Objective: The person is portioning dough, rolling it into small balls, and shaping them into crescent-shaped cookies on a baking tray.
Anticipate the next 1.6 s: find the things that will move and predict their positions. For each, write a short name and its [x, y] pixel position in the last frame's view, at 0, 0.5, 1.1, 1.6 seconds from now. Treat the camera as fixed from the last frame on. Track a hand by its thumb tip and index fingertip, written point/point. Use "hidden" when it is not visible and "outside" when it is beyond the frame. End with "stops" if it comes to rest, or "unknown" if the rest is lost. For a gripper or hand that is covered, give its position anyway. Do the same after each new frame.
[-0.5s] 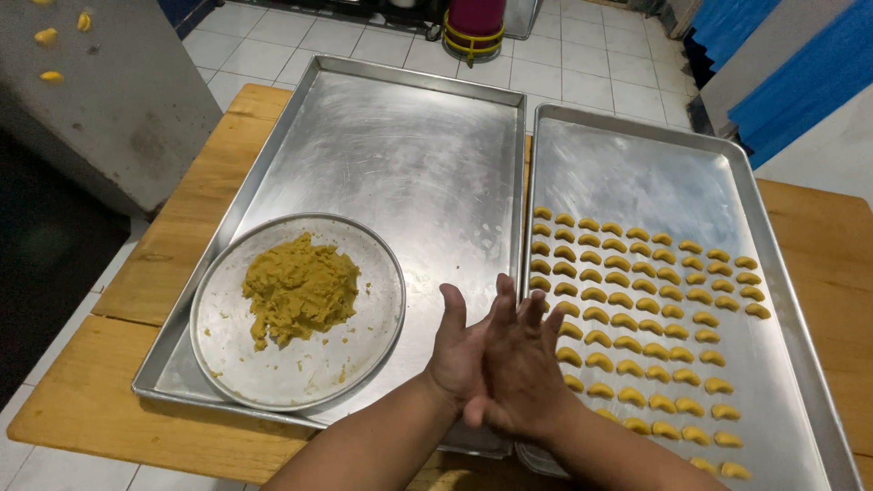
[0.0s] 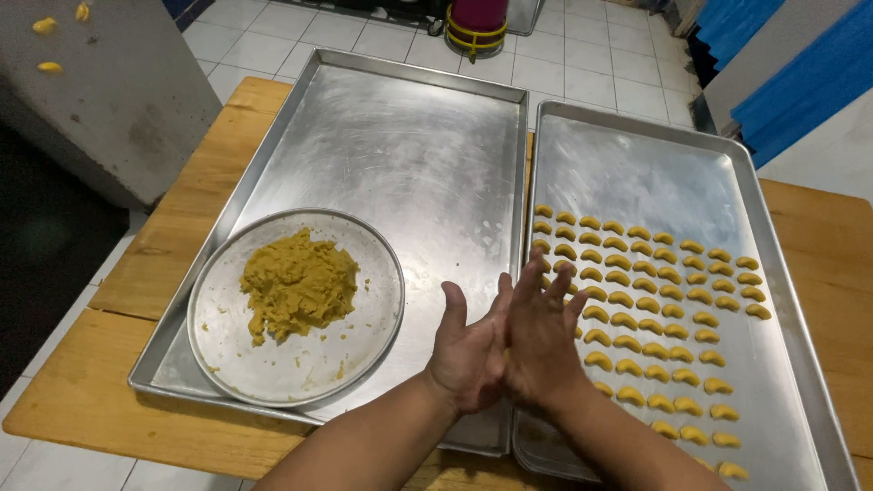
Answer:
left hand: [440, 287]/[523, 272] [452, 326]/[505, 266] [447, 300]/[506, 271] [447, 310]/[515, 269]
right hand: [483, 345]/[532, 272] [494, 368]/[505, 267] [472, 403]/[506, 295] [497, 366]/[517, 265]

